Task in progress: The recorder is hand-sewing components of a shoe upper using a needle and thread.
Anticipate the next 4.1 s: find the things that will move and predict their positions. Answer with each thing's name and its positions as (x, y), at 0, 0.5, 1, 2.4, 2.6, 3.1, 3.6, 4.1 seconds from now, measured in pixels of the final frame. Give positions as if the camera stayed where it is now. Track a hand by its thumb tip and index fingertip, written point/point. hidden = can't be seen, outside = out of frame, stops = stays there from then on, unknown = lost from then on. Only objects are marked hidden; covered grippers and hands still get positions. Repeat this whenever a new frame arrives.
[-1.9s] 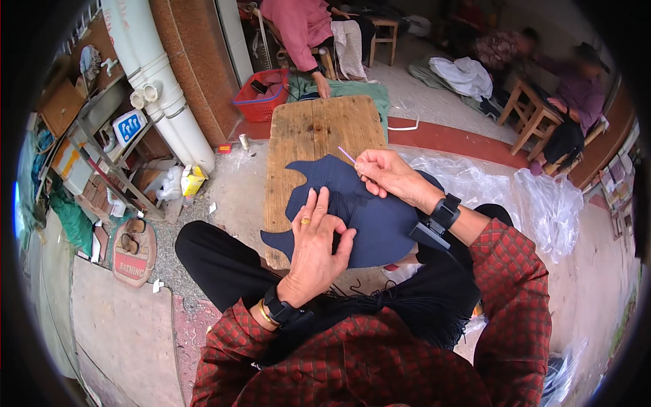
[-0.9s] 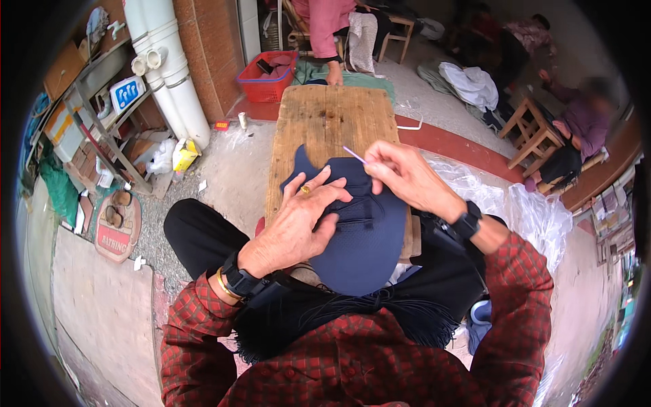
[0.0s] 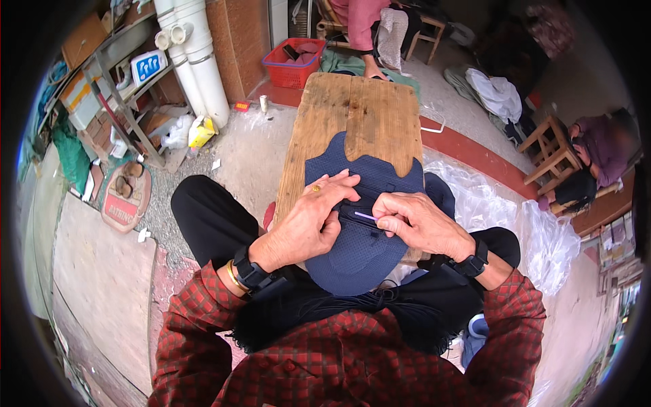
purple needle with dark thread: (366, 217) (390, 214) (374, 217) (348, 216) (349, 216) (355, 216) (333, 194) (360, 131)
left hand: (329, 215)/(355, 197) (348, 220)/(356, 215) (349, 222)/(359, 213) (322, 226)/(316, 223) (323, 228)/(319, 225) (343, 268)/(353, 247) (345, 284)/(367, 253) (336, 282)/(350, 259)
right hand: (377, 221)/(383, 221) (409, 221)/(407, 213) (394, 223)/(396, 219) (383, 235)/(385, 204) (371, 221)/(368, 207) (361, 218)/(368, 213) (355, 191)/(359, 192) (370, 140)/(369, 146)

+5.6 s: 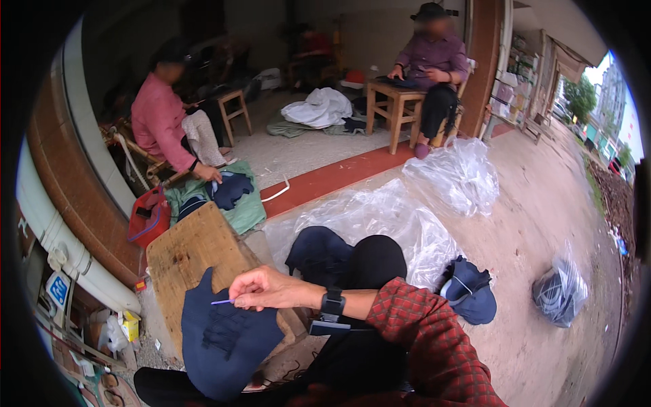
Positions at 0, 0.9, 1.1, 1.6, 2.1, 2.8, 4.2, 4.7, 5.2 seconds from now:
purple needle with dark thread: (222, 302) (224, 276) (224, 278) (231, 289) (228, 270) (228, 261) (214, 272) (219, 275) (216, 279)
right hand: (235, 303)/(234, 302) (234, 290)/(229, 294) (233, 291)/(228, 295) (235, 306)/(234, 305) (232, 286)/(233, 284) (234, 275)/(232, 275) (220, 284)/(221, 281) (225, 287)/(226, 283) (224, 289)/(225, 287)

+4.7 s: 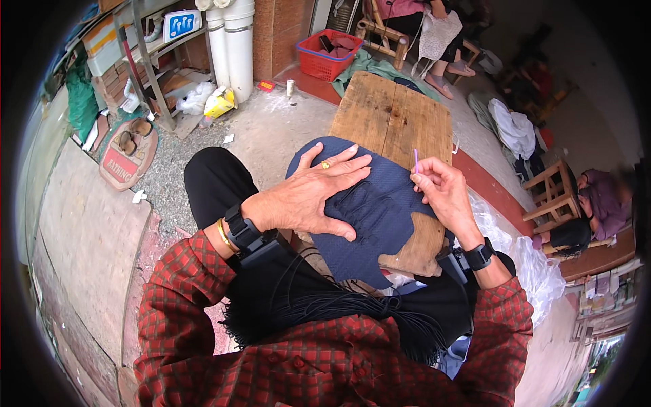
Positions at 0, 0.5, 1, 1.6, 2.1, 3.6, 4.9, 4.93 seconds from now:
navy blue fabric shoe upper: (365, 206) (365, 207) (377, 200) (387, 212) (389, 211) (366, 208) (361, 204) (361, 204)
purple needle with dark thread: (416, 163) (412, 163) (433, 154) (438, 155) (437, 155) (405, 188) (389, 211) (388, 211)
right hand: (411, 176)/(412, 175) (410, 177)/(410, 176) (429, 169)/(428, 166) (435, 172)/(435, 168) (435, 172)/(434, 169) (422, 201)/(416, 189) (405, 210)/(401, 201) (405, 210)/(401, 201)

